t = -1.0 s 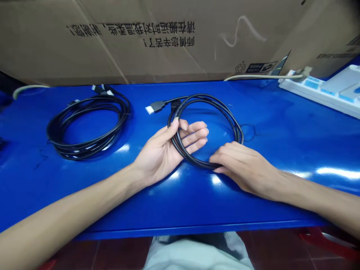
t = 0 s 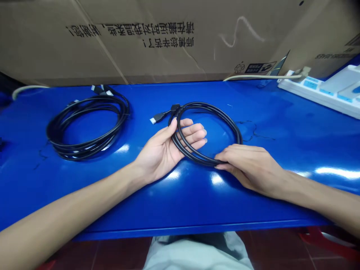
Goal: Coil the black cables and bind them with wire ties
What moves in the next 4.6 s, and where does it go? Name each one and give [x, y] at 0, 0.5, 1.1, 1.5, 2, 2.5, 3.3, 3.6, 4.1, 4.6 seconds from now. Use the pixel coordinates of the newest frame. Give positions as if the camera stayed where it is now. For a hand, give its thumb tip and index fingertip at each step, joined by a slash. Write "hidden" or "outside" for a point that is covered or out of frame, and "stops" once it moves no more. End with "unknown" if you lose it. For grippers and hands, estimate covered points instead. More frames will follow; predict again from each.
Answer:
black HDMI cable coil: [205, 133] [208, 136] [203, 140] [194, 131] [187, 127] [188, 127] [186, 132] stops
black wire tie: [248, 127] [248, 127] [248, 127] [243, 131] [236, 135] [229, 140] [239, 124] [250, 118] [239, 127] [240, 139]
left hand: [177, 122]/[192, 122] [189, 126]/[175, 158] [197, 178]/[189, 171] [195, 163]/[187, 163] [195, 154]/[184, 155] [199, 157]/[185, 156] [199, 164]/[187, 164] stops
right hand: [219, 168]/[216, 166] [222, 170]/[218, 168] [223, 169]/[220, 168] [229, 149]/[228, 130] [246, 136]/[234, 122] [232, 142]/[227, 137] [242, 126]/[234, 124] [244, 126]/[235, 129] [237, 130]/[227, 123] [235, 139]/[232, 134]

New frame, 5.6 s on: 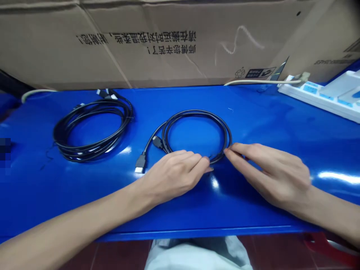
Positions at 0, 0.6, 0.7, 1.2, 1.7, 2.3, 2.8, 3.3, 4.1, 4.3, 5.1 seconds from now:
black wire tie: [220, 154] [215, 158] [214, 156] [216, 157] [212, 161] [213, 156] [212, 156] [218, 155] [223, 157] stops
left hand: [210, 172]/[204, 166] [209, 169]/[207, 162] [207, 167]/[206, 160] [205, 163]/[204, 156] [205, 163]/[210, 150] [208, 159]/[212, 148] [207, 158]/[207, 148] [209, 163]/[212, 151] [207, 164]/[215, 152] [207, 163]/[214, 151] [206, 162]/[220, 147]
right hand: [242, 161]/[225, 158] [230, 166]/[218, 162] [229, 163]/[218, 158] [226, 160]/[223, 157] [220, 166]/[214, 164] [222, 161]/[221, 158] [218, 164]/[212, 158] [217, 166]/[214, 167] [225, 171]/[229, 176] [222, 172]/[226, 177] [221, 167]/[231, 177]

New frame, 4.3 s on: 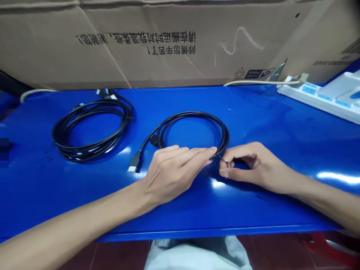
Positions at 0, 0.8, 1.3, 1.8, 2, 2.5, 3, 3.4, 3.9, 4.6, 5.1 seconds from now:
black wire tie: [223, 159] [223, 157] [224, 158] [225, 162] [214, 162] [216, 156] [216, 158] [216, 158] [217, 164] [221, 165] [218, 164]
right hand: [221, 172]/[225, 177] [220, 167]/[230, 177] [223, 172]/[227, 179] [229, 167]/[227, 163] [241, 171]/[232, 168] [236, 171]/[222, 171] [224, 169]/[219, 168] [223, 162]/[218, 163] [220, 158]/[222, 160] [221, 161]/[223, 163] [226, 169]/[218, 162]

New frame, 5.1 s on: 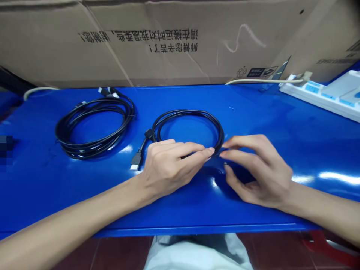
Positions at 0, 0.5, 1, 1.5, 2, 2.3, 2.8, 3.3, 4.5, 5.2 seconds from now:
black wire tie: [219, 161] [218, 159] [218, 160] [222, 158] [217, 155] [216, 157] [218, 158] [219, 159] [220, 163] [210, 164]
left hand: [204, 158]/[212, 153] [207, 160]/[215, 154] [208, 161]/[215, 151] [207, 157]/[216, 152] [204, 158]/[213, 151] [205, 159]/[213, 152] [206, 159]/[213, 153] [206, 159]/[213, 152] [209, 164]/[213, 151] [210, 175]/[202, 157]
right hand: [227, 166]/[220, 159] [231, 167]/[222, 165] [223, 162]/[221, 166] [225, 150]/[227, 167] [228, 165]/[217, 157] [228, 164]/[217, 165] [223, 155]/[221, 150] [226, 162]/[220, 159] [222, 152]/[225, 166] [227, 146]/[220, 143]

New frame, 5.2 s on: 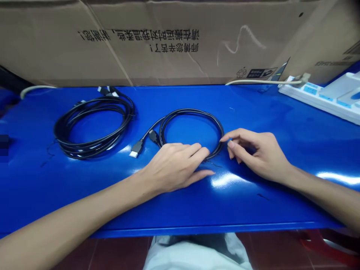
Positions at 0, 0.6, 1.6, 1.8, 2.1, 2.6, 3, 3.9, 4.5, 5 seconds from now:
black HDMI cable coil: [190, 135] [193, 140] [204, 159] [203, 156] [199, 146] [200, 144] [194, 138] [180, 131] [173, 130] [183, 135]
black wire tie: [212, 163] [211, 175] [189, 174] [184, 174] [178, 174] [170, 162] [163, 153] [149, 136] [144, 136] [151, 130]
short black wire tie piece: [263, 197] [263, 197] [263, 197] [263, 197] [263, 197] [263, 197] [257, 195] [230, 172] [225, 153] [227, 149]
left hand: [212, 174]/[204, 156] [202, 168]/[200, 166] [200, 198]/[190, 193] [203, 215]/[183, 186] [195, 151]/[178, 157] [193, 134]/[185, 143] [207, 171]/[205, 162] [198, 156]/[186, 154] [199, 158]/[192, 152] [206, 166]/[194, 164]
right hand: [230, 145]/[222, 142] [230, 144]/[219, 139] [226, 143]/[232, 138] [227, 144]/[235, 141] [227, 146]/[234, 141] [274, 204]/[259, 192] [260, 200]/[264, 201] [236, 172]/[235, 173] [231, 153]/[226, 154] [232, 151]/[227, 151]

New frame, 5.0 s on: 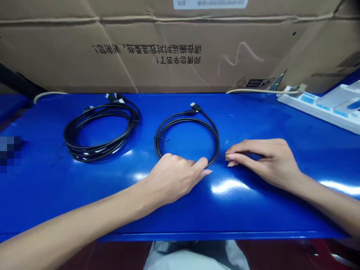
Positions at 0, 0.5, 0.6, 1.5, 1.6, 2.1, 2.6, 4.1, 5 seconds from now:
black HDMI cable coil: [187, 143] [188, 142] [188, 142] [184, 125] [185, 121] [175, 107] [178, 105] [175, 108] [175, 114]
black wire tie: [159, 139] [160, 134] [160, 132] [159, 117] [161, 113] [159, 93] [165, 91] [163, 91] [163, 100]
left hand: [207, 172]/[196, 170] [208, 174]/[195, 170] [205, 171]/[196, 170] [195, 147]/[189, 145] [192, 142]/[188, 139] [171, 124]/[176, 119] [197, 144]/[204, 127] [182, 129]/[177, 122] [178, 129]/[176, 130]
right hand: [231, 159]/[227, 158] [230, 158]/[222, 152] [231, 156]/[223, 148] [227, 167]/[222, 164] [228, 167]/[223, 164] [229, 168]/[223, 163] [230, 166]/[222, 161] [235, 171]/[221, 164] [233, 171]/[220, 163]

